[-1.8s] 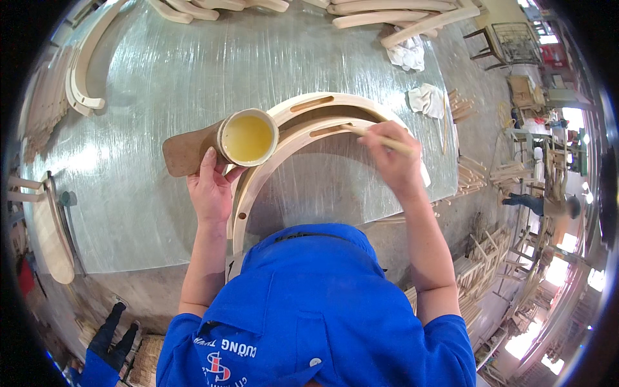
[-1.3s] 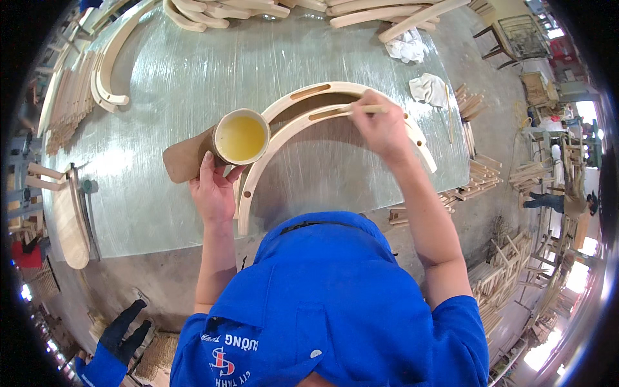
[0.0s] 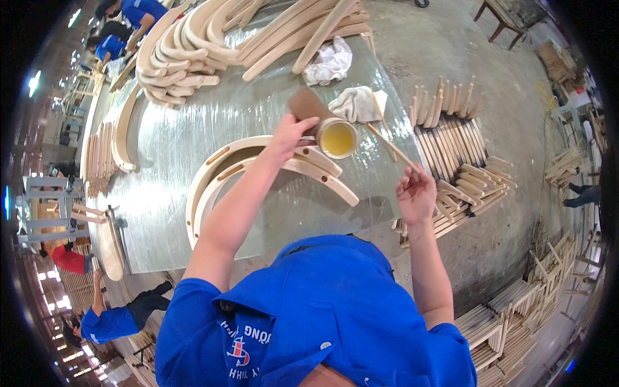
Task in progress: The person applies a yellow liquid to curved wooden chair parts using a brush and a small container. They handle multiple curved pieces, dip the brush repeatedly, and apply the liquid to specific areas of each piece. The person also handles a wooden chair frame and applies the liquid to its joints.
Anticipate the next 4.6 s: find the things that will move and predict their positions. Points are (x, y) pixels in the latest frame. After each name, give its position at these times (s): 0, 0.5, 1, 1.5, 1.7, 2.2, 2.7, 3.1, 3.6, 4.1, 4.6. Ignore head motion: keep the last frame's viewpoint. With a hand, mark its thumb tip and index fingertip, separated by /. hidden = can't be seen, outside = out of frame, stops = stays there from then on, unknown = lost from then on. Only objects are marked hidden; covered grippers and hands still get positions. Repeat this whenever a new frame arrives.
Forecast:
small cup of yellow liquid with brown flap: (336, 137) (356, 129) stops
wooden stick brush: (393, 147) (374, 151) (389, 154) (389, 154) (389, 154) (389, 154) (389, 154) (389, 154) (389, 154) (389, 154) (389, 142)
pair of curved wooden chair backs: (253, 154) (253, 154) (244, 157) (180, 194) (156, 232) (141, 246) (129, 216) (134, 196) (121, 135) stops
left hand: (315, 119)/(316, 117) (291, 127)/(283, 132) (209, 245)/(186, 232) (172, 270)/(165, 264) (175, 300)/(168, 297) (191, 305)/(187, 303) (196, 234)/(200, 226) (215, 181)/(219, 173) (176, 128)/(176, 125) (173, 156)/(176, 155) (262, 174)/(265, 167)
right hand: (422, 172)/(413, 164) (395, 176)/(385, 170) (371, 175)/(370, 165) (270, 177)/(267, 151) (212, 195)/(204, 175) (170, 190)/(159, 180) (184, 177)/(185, 172) (221, 164)/(224, 158) (227, 159)/(231, 153) (378, 165)/(389, 157) (387, 169)/(392, 168)

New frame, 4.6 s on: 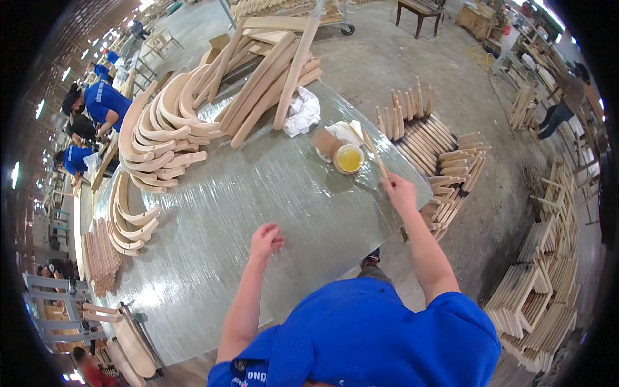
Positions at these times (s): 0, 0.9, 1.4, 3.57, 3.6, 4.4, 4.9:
small cup of yellow liquid with brown flap: (348, 159) (338, 173) stops
wooden stick brush: (377, 160) (345, 155) (352, 160) stops
left hand: (277, 228)/(276, 222) (315, 164)/(309, 165) (293, 175)/(296, 175) (268, 353)/(267, 355) (267, 351)/(266, 353) (262, 203)/(255, 205) (250, 202)/(245, 194)
right hand: (384, 182)/(388, 180) (362, 181)/(364, 177) (431, 206)/(431, 206) (55, 297)/(72, 231) (96, 225)/(139, 183) (284, 96)/(283, 99) (293, 58)/(299, 56)

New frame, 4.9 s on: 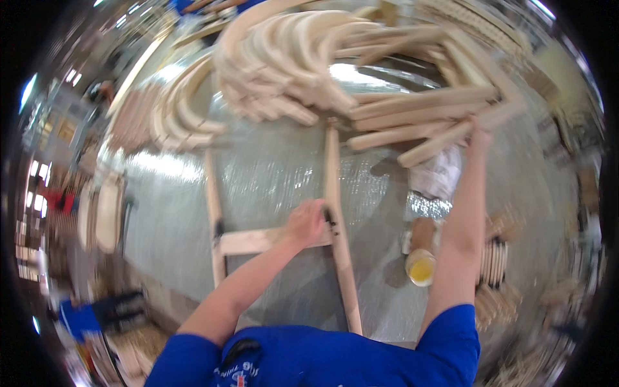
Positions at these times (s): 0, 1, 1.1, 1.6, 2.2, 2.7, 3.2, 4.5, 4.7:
small cup of yellow liquid with brown flap: (421, 266) (421, 266) (421, 266) (421, 266) (421, 266) (421, 266) (420, 282) (202, 294) (197, 281)
wooden stick brush: (437, 260) (437, 260) (437, 260) (437, 260) (437, 260) (439, 254) (477, 310) (232, 280) (230, 259)
U-shaped wooden chair leg frame: (484, 70) (215, 151) (257, 193) (239, 202) (257, 197) (253, 203) stops
left hand: (322, 212)/(324, 200) (226, 314)/(223, 309) (238, 325)/(235, 319) (215, 303)/(209, 297) (243, 289)/(234, 279) (413, 211)/(409, 195) (418, 256)/(416, 254) (190, 287)/(200, 279) (186, 276)/(197, 269)
right hand: (472, 114)/(476, 115) (393, 300)/(421, 283) (381, 300)/(395, 287) (329, 278)/(344, 259) (417, 293)/(421, 288) (436, 282)/(440, 271) (497, 318)/(496, 314) (230, 277)/(228, 274) (231, 260)/(232, 257)

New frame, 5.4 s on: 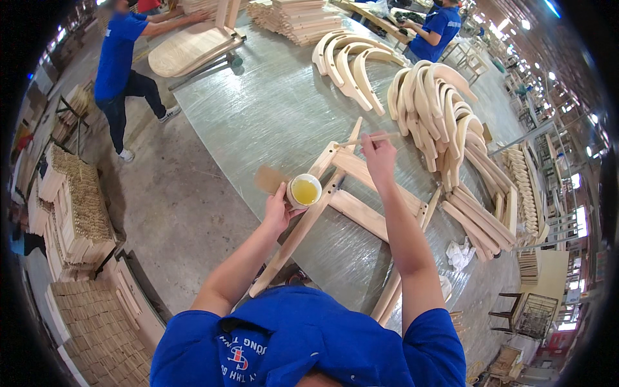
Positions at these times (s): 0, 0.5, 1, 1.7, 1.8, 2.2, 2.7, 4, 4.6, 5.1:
small cup of yellow liquid with brown flap: (304, 191) (301, 194) (301, 195) (299, 196) (301, 195) (301, 196) (302, 195) (379, 226) (409, 240) (406, 224)
wooden stick brush: (368, 139) (357, 138) (357, 137) (347, 128) (346, 131) (347, 131) hidden (431, 242) (437, 258) (458, 232)
left hand: (283, 183)/(293, 185) (281, 186)/(292, 190) (281, 187)/(289, 189) (279, 188)/(288, 191) (281, 187)/(289, 190) (281, 188)/(290, 190) (282, 187)/(289, 189) (356, 210)/(365, 209) (394, 222)/(396, 224) (392, 211)/(395, 217)
right hand: (365, 134)/(368, 140) (351, 133)/(357, 139) (350, 133)/(357, 138) (340, 132)/(345, 131) (337, 129)/(343, 128) (342, 127)/(352, 130) (331, 139)/(335, 138) (442, 244)/(439, 244) (447, 261)/(444, 262) (466, 229)/(461, 234)

